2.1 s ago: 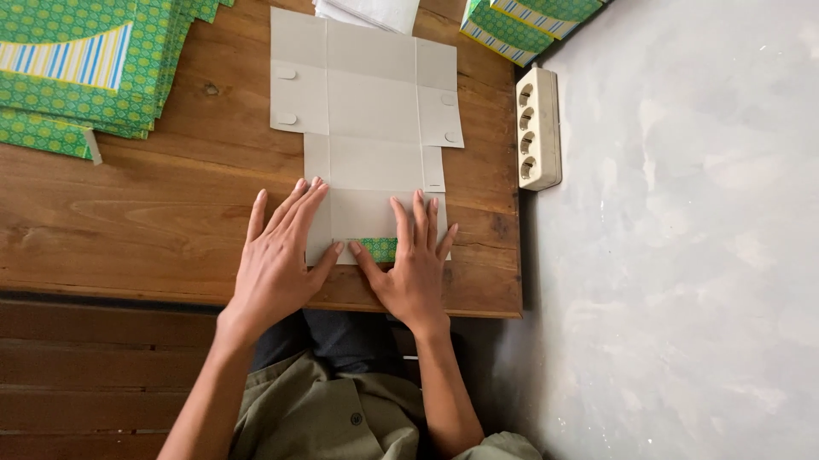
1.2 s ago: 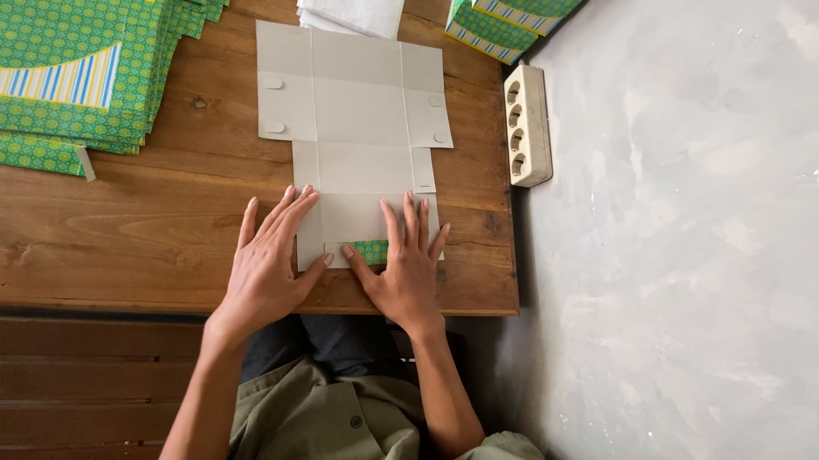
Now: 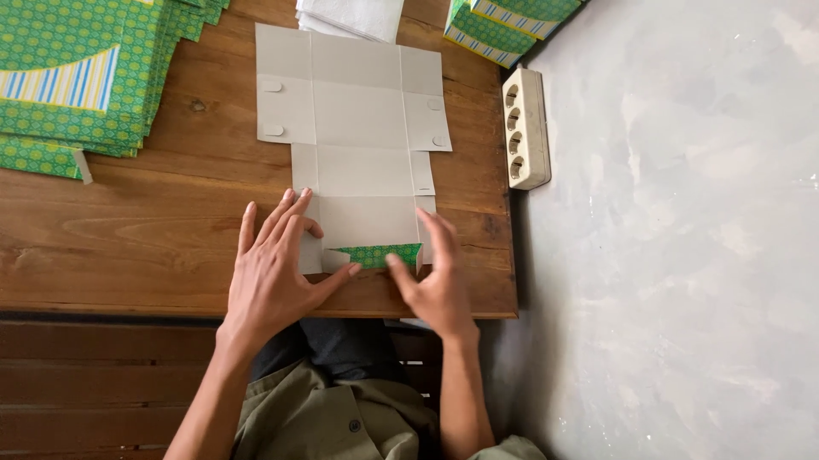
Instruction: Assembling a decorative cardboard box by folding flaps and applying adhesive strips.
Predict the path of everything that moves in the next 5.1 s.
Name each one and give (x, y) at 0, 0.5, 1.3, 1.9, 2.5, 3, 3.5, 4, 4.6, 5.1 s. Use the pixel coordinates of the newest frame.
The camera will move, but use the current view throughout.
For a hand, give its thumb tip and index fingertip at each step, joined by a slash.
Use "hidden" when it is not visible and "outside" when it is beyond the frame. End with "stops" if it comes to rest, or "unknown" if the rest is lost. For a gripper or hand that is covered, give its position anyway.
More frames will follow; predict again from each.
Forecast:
flat cardboard box blank, green patterned outside and grey inside: (362, 157) (365, 160) (362, 161) (348, 169) (354, 170) (360, 169) (358, 169) (360, 167) (354, 166) (352, 166)
left hand: (358, 273)/(319, 237) (318, 271)/(332, 266) (316, 285)/(334, 281) (322, 314)/(334, 291) (310, 281)/(328, 274) (323, 317)/(330, 289) (305, 286)/(317, 253) (313, 274)/(326, 262) (303, 272)/(324, 240) (313, 296)/(346, 258)
right hand: (390, 257)/(417, 208) (435, 255)/(434, 231) (438, 261)/(419, 233) (432, 258)/(424, 269) (439, 262)/(429, 270) (439, 262)/(430, 269) (441, 262)/(432, 266) (435, 261)/(427, 269) (428, 268)/(402, 245) (426, 271)/(409, 257)

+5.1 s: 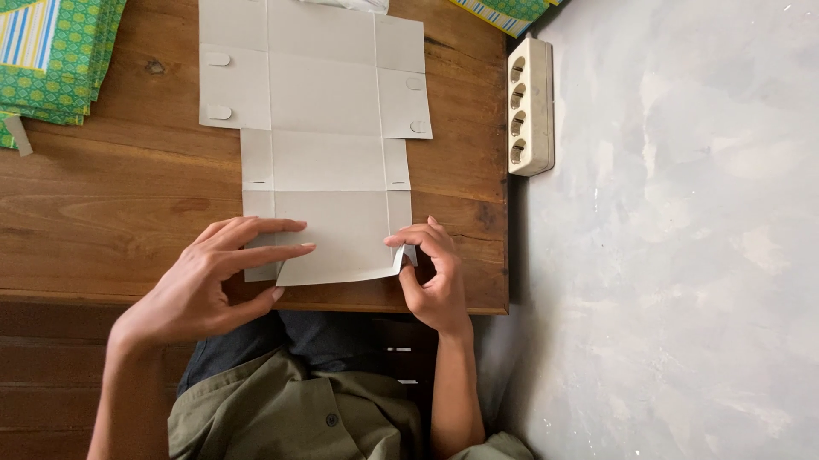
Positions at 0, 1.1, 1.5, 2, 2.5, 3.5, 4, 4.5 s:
left hand: (279, 291)/(316, 251) (292, 275)/(273, 265) (295, 272)/(282, 249) (297, 267)/(283, 243) (284, 258)/(284, 246) (261, 252)/(269, 232) (264, 311)/(295, 286) (279, 315)/(288, 315)
right hand: (408, 266)/(389, 250) (374, 269)/(391, 260) (371, 266)/(383, 255) (371, 265)/(381, 253) (386, 257)/(382, 249) (399, 244)/(397, 237) (413, 265)/(405, 278) (434, 272)/(415, 289)

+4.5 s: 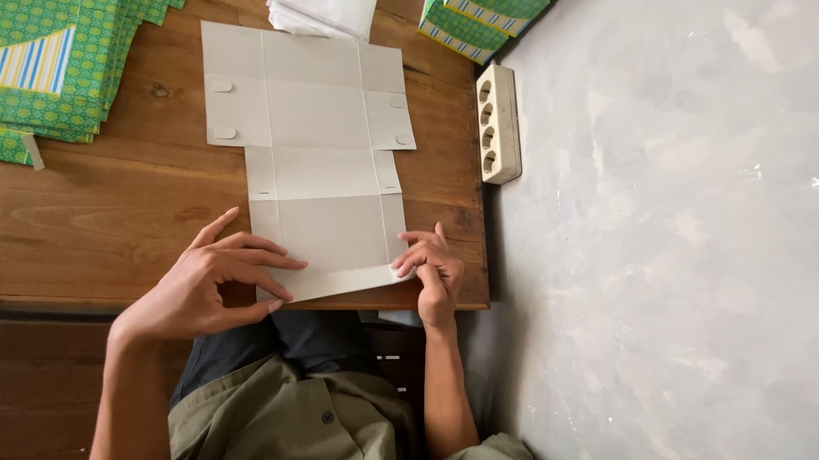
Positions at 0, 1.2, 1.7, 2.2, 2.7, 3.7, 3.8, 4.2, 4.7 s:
flat cardboard box blank, green patterned outside and grey inside: (324, 161) (321, 164) (318, 165) (317, 163) (316, 166) (321, 182) stops
left hand: (280, 307)/(289, 307) (360, 299)/(377, 236) (372, 263)/(366, 247) (372, 265)/(370, 222) (370, 269)/(369, 221) (363, 285)/(369, 225) (364, 291)/(366, 233) stops
right hand: (420, 266)/(404, 282) (369, 290)/(358, 292) (380, 264)/(380, 261) (373, 219)/(400, 212) (372, 249)/(392, 238) (373, 229)/(402, 191) (373, 259)/(401, 218) (371, 263)/(404, 222) (368, 209)/(407, 177)

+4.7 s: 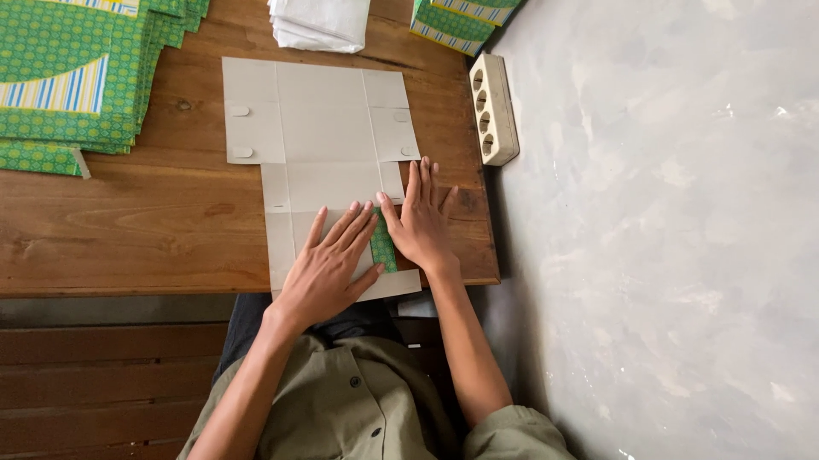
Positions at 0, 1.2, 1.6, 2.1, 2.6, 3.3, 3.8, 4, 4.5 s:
flat cardboard box blank, green patterned outside and grey inside: (333, 176) (324, 180) (346, 182) (358, 178) stops
left hand: (382, 268)/(377, 218) (303, 286)/(259, 246) (317, 276)/(292, 246) (346, 281)/(325, 229) (334, 262)/(321, 216) (325, 252)/(321, 195) (328, 273)/(317, 197) (323, 239)/(317, 186) (320, 238)/(314, 188)
right hand: (378, 196)/(411, 165) (323, 243)/(323, 203) (338, 244)/(339, 205) (345, 240)/(352, 202) (342, 237)/(350, 203) (329, 243)/(347, 202) stops

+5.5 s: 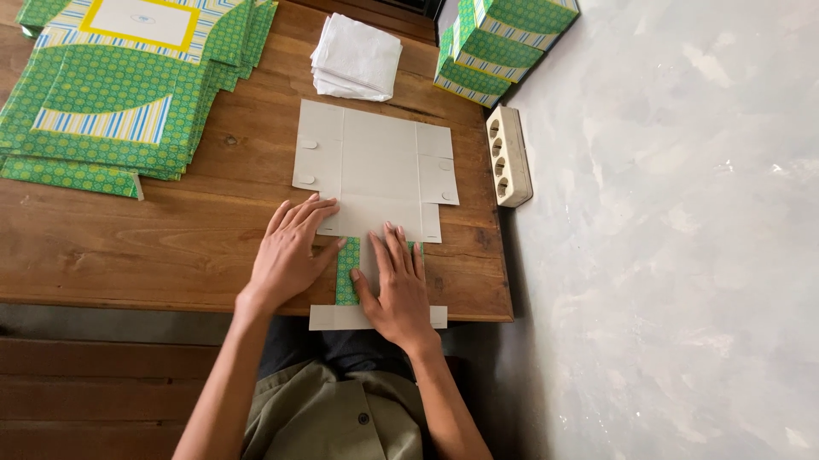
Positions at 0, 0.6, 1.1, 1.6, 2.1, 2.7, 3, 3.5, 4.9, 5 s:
flat cardboard box blank, green patterned outside and grey inside: (380, 213) (380, 214) (380, 213) (385, 238) (373, 260) (366, 276) (363, 272) (357, 272) stops
left hand: (343, 248)/(338, 212) (344, 273)/(344, 223) (353, 290)/(349, 229) (335, 280)/(348, 236) (322, 239)/(304, 235) (409, 282)/(405, 232) (406, 281)/(406, 224) (396, 283)/(395, 230) (400, 279)/(393, 228) (401, 277)/(394, 227)
right hand: (350, 271)/(369, 234) (351, 273)/(369, 235) (413, 277)/(380, 259) (467, 291)/(445, 260) (447, 243)/(448, 250) (424, 230)/(420, 224) (411, 246)/(406, 227) (392, 266)/(395, 230) (401, 262)/(403, 230) (403, 255)/(409, 222)

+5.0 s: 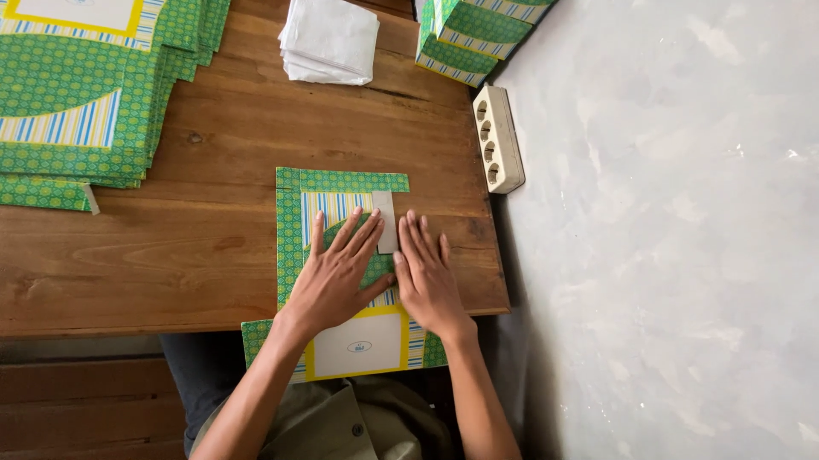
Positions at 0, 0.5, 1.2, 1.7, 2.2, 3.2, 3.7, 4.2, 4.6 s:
left hand: (395, 278)/(383, 225) (397, 277)/(385, 224) (311, 237)/(290, 199) (321, 271)/(280, 224) (294, 189)/(279, 169) (287, 203)/(275, 165) (312, 223)/(292, 162) (299, 199)/(286, 158) (308, 246)/(292, 161)
right hand: (396, 255)/(399, 219) (392, 207)/(407, 172) (391, 274)/(374, 208) (370, 271)/(353, 219) (367, 267)/(351, 217) (352, 254)/(353, 216) (335, 261)/(335, 216) (329, 267)/(318, 234) (329, 267)/(320, 235)

